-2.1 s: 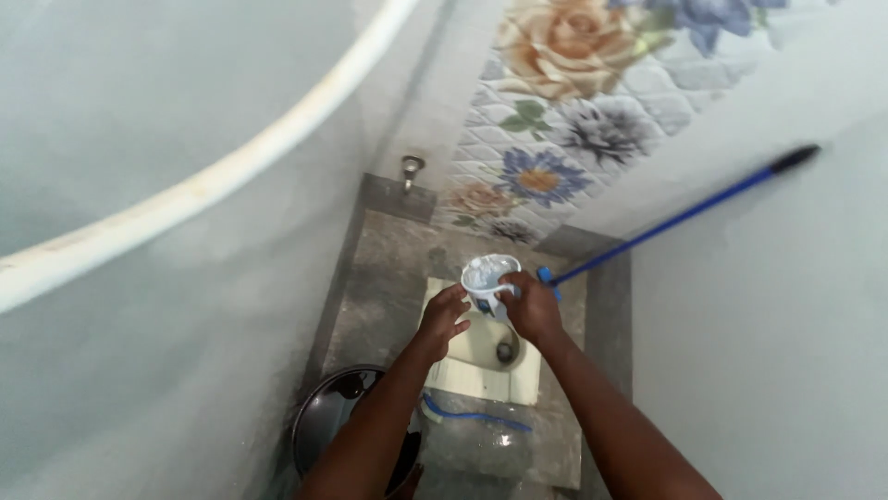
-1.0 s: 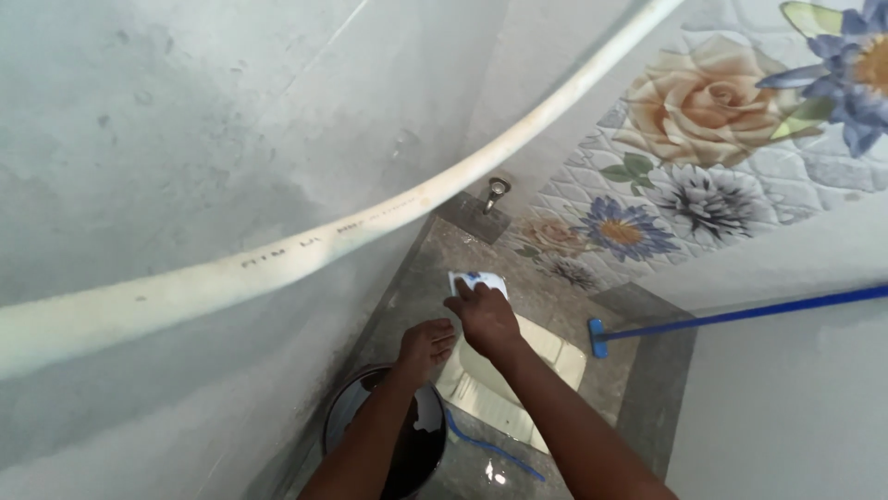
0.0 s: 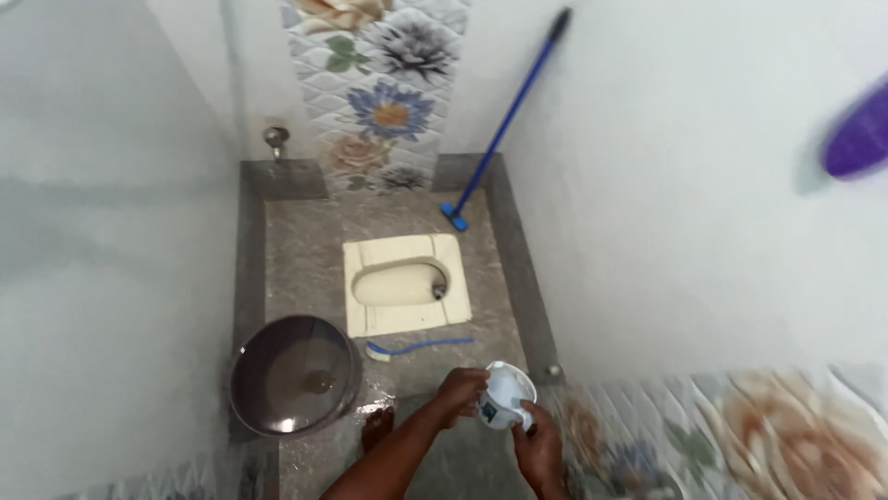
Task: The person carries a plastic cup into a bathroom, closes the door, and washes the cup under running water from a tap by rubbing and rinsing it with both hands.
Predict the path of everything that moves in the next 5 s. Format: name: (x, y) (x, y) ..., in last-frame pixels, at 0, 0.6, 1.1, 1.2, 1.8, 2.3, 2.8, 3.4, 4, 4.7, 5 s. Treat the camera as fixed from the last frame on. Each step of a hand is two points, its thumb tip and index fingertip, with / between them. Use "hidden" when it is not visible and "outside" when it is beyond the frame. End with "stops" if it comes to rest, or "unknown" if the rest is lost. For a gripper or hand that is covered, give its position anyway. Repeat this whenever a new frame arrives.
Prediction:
white plastic mug: (506, 394) outside outside outside outside outside outside outside outside (500, 453) (440, 349)
left hand: (487, 381)/(489, 378) outside outside outside outside outside outside outside outside (479, 454)/(482, 456) (428, 364)/(433, 365)
right hand: (513, 424)/(521, 403) outside outside outside outside outside outside outside outside (516, 484)/(520, 473) (459, 368)/(456, 357)

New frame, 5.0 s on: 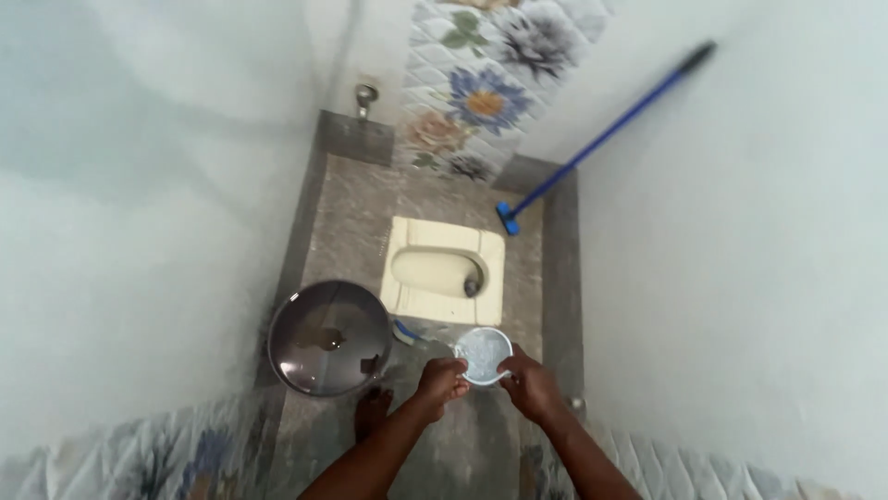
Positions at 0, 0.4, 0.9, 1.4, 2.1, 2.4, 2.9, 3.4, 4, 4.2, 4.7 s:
white plastic mug: (483, 356) (417, 260) (377, 184) (476, 149) (539, 461) outside outside outside outside outside outside
left hand: (465, 365)/(468, 367) (410, 285)/(413, 282) (376, 209)/(369, 200) (472, 157)/(470, 144) (520, 482)/(524, 461) outside outside outside outside outside outside
right hand: (502, 381)/(502, 370) (435, 268)/(423, 249) (379, 177)/(365, 154) (480, 133)/(486, 114) (525, 480)/(532, 488) outside outside outside stops

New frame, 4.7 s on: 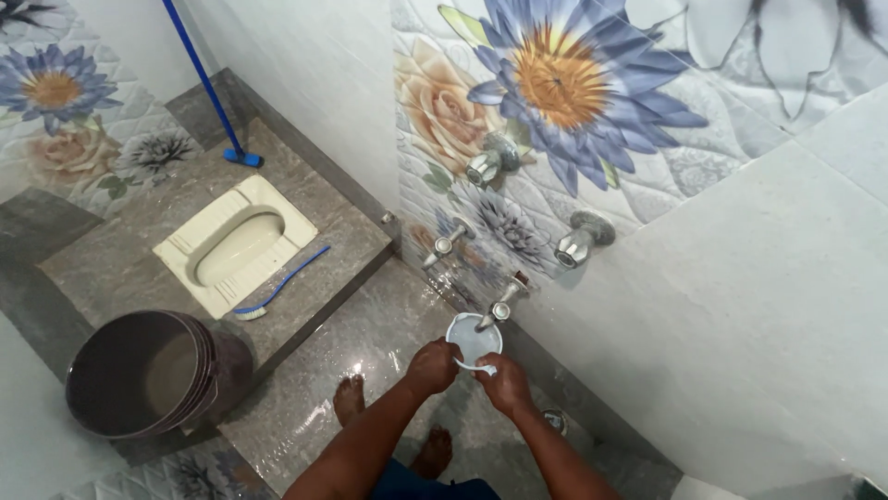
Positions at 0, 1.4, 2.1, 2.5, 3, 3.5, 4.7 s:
white plastic mug: (473, 342) (394, 308) (214, 74) (174, 10) (221, 19) (315, 170) (473, 331)
left hand: (456, 365)/(457, 361) (385, 340)/(383, 330) (206, 66)/(204, 69) outside/(161, 7) (207, 16)/(223, 44) (302, 162)/(312, 170) (465, 356)/(462, 347)
right hand: (475, 373)/(479, 364) (406, 339)/(412, 327) (199, 47)/(215, 41) outside outside (305, 148)/(315, 133) (484, 359)/(487, 346)

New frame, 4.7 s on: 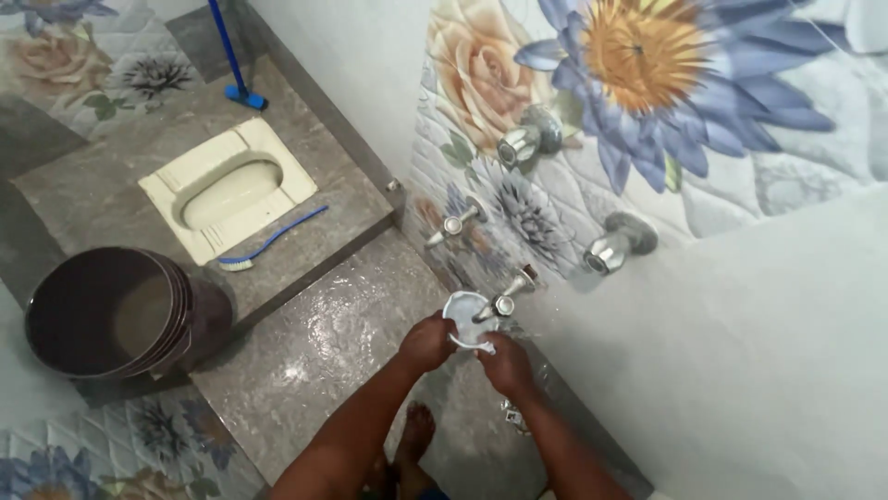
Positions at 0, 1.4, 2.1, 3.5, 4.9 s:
white plastic mug: (469, 319) (469, 329) (472, 333) (423, 364) outside
left hand: (457, 344)/(454, 334) (465, 362)/(456, 351) (469, 365)/(460, 355) (435, 398)/(421, 391) outside
right hand: (476, 350)/(481, 337) (488, 359)/(487, 344) (492, 360)/(491, 346) (455, 377)/(449, 366) outside

